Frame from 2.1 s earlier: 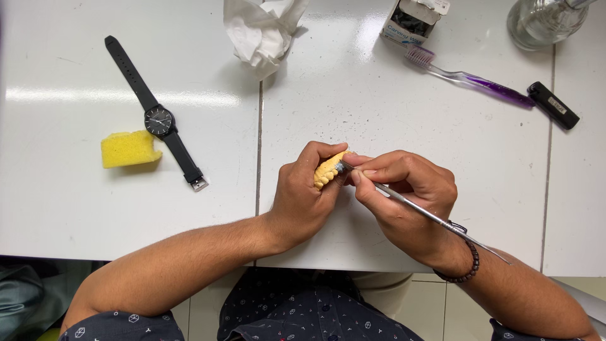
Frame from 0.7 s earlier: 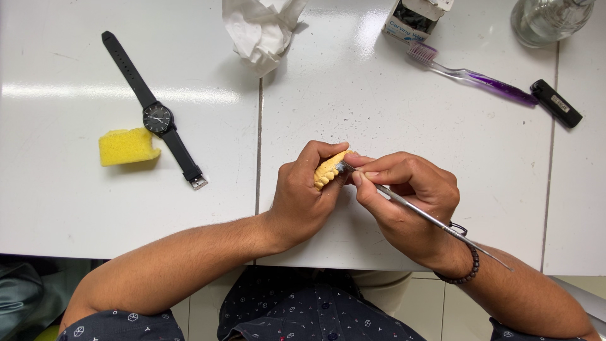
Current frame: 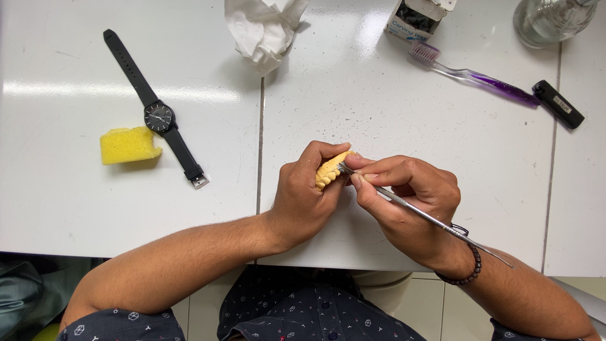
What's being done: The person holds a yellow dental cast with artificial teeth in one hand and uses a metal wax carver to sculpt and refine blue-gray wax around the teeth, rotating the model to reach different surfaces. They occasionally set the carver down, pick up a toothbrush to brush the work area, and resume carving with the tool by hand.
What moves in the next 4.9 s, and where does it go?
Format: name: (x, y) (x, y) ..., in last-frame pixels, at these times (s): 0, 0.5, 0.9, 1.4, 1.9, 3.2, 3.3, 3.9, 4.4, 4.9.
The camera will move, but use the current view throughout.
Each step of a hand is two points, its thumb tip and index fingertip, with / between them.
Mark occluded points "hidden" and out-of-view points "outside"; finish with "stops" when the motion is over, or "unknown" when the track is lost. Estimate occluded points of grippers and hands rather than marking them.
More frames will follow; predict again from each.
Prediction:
metal wax carver: (427, 217) (427, 216) (428, 216) (428, 216) (430, 218) (427, 114) stops
purple toothbrush: (474, 77) (474, 77) (474, 77) (474, 77) (474, 77) (460, 87) (454, 87) (413, 155) (409, 160) (410, 161)
left hand: (348, 174)/(345, 148) (347, 173)/(345, 148) (348, 174)/(346, 149) (348, 175)/(346, 148) (347, 175)/(345, 148) (365, 191)/(359, 181) (365, 191)/(359, 179) (363, 187)/(354, 176) (365, 198)/(354, 188) (368, 197)/(357, 187)
right hand: (358, 176)/(369, 183) (358, 177)/(369, 184) (359, 175)/(370, 183) (357, 178)/(370, 183) (358, 179)/(371, 186) (461, 92)/(466, 83) (456, 92)/(461, 87) (419, 167)/(410, 151) (414, 170)/(408, 154) (417, 165)/(411, 149)

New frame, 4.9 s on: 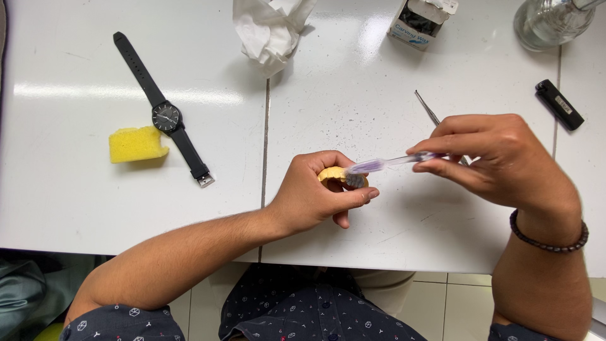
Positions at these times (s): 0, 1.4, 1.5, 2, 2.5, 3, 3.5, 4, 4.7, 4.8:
yellow dental cast: (339, 174) (340, 162) (340, 162) (341, 167) (342, 166) (335, 171) stops
metal wax carver: (432, 115) (449, 114) (476, 120) (504, 136) (461, 184) (439, 207) (434, 208) stops
purple toothbrush: (415, 158) (489, 112) stops
left hand: (372, 195)/(362, 186) (363, 174)/(367, 156) (363, 173)/(369, 157) (368, 181)/(371, 165) (366, 175)/(370, 153) (354, 172)/(357, 142) stops
right hand: (421, 165)/(415, 149) (467, 149)/(475, 143) (467, 138)/(471, 140) (431, 126)/(426, 116) (384, 160)/(391, 152) (369, 172)/(377, 176) (364, 176)/(374, 179) stops

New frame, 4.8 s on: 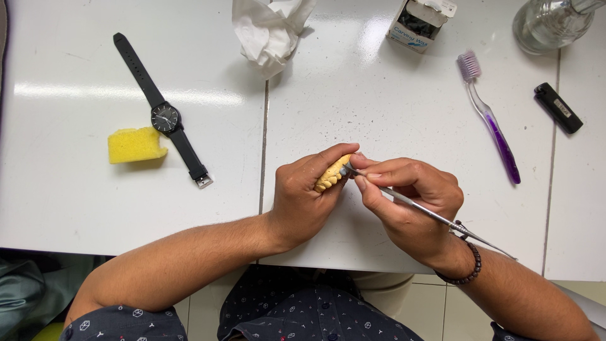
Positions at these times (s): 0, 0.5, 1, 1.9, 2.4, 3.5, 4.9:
metal wax carver: (431, 213) (430, 217) (428, 217) (429, 215) (444, 213) (431, 220) (426, 223)
right hand: (361, 180)/(370, 182) (363, 183)/(371, 183) (361, 183)/(370, 183) (363, 183)/(369, 183) (374, 178)/(385, 178) (361, 186)/(371, 184) (360, 186)/(373, 185)

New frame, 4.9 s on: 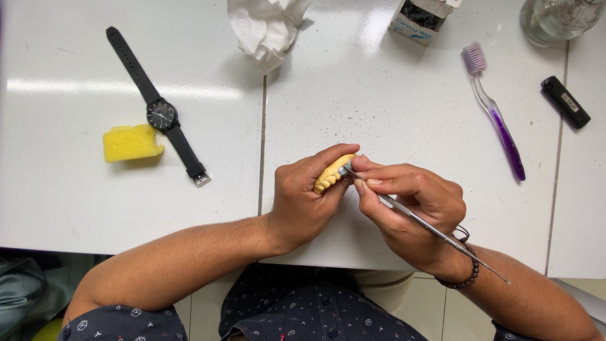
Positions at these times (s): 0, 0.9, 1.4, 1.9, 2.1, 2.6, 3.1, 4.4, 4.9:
yellow dental cast: (332, 172) (337, 180) (337, 177) (341, 174) (339, 168) (333, 158) (333, 159) (335, 162) (330, 166)
metal wax carver: (427, 226) (424, 244) (424, 243) (496, 152) (451, 108) (448, 84) (448, 84) (448, 84) (442, 77)
purple toothbrush: (493, 111) (493, 111) (493, 111) (493, 111) (493, 111) (492, 119) (414, 179) (472, 112) (457, 122)
left hand: (355, 176)/(358, 145) (356, 181)/(362, 153) (358, 182)/(361, 151) (368, 195)/(366, 169) (367, 186)/(359, 172) (364, 182)/(346, 165) (360, 186)/(346, 169) (363, 187)/(350, 171) (352, 197)/(342, 172)
right hand: (360, 185)/(373, 184) (359, 192)/(376, 195) (358, 193)/(373, 193) (469, 114)/(482, 102) (451, 124)/(460, 119) (475, 99)/(482, 89) (414, 173)/(410, 166) (457, 105)/(464, 103) (484, 90)/(481, 85)

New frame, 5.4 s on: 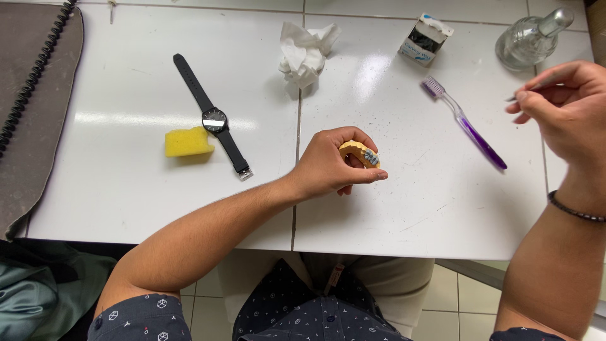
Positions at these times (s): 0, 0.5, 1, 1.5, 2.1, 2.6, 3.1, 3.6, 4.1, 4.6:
yellow dental cast: (361, 152) (350, 145) (349, 152) (350, 154) (349, 154) (349, 153) (354, 145) stops
metal wax carver: (549, 81) (453, 130) (440, 140) (439, 138) (439, 141) (439, 141) (433, 118) (428, 95) stops
purple toothbrush: (464, 122) (464, 122) (464, 122) (464, 122) (464, 122) (464, 122) (464, 122) (472, 96) (417, 131) (435, 110)
left hand: (382, 176)/(371, 159) (376, 162)/(364, 147) (367, 168)/(357, 161) (366, 170)/(357, 161) (366, 171)/(357, 162) (368, 171)/(358, 162) (378, 168)/(366, 157) (378, 159)/(367, 151) (374, 166)/(363, 154) (375, 165)/(363, 156)
right hand: (519, 87)/(525, 85) (383, 140)/(391, 139) (377, 156)/(389, 159) (376, 157)/(388, 161) (376, 158)/(386, 160) (375, 159)/(386, 162) (439, 119)/(448, 114) (462, 101)/(467, 95) (419, 134)/(411, 130) (436, 116)/(434, 113)

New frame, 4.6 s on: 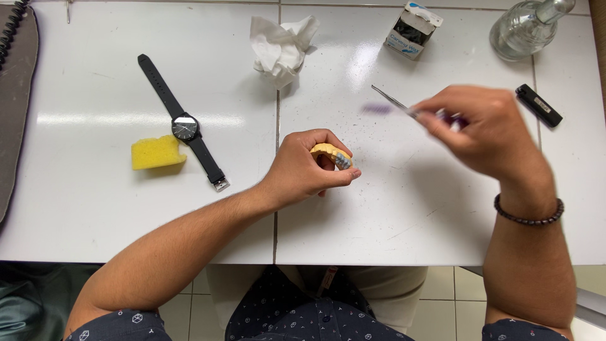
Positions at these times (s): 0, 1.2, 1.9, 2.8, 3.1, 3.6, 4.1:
metal wax carver: (401, 106) (439, 130) (407, 161) (429, 174) (461, 147) (429, 167) (418, 176)
purple toothbrush: (421, 113) (487, 87) stops
left hand: (357, 174)/(344, 164) (358, 162)/(351, 154) (348, 189)/(338, 173) (347, 180)/(337, 165) (352, 179)/(342, 165) (352, 159)/(352, 143) (347, 158)/(351, 144)
right hand: (423, 117)/(421, 114) (390, 130)/(388, 126) (368, 146)/(351, 153) (380, 158)/(371, 169) (436, 116)/(401, 116) (369, 149)/(373, 143) (361, 152)/(371, 155)

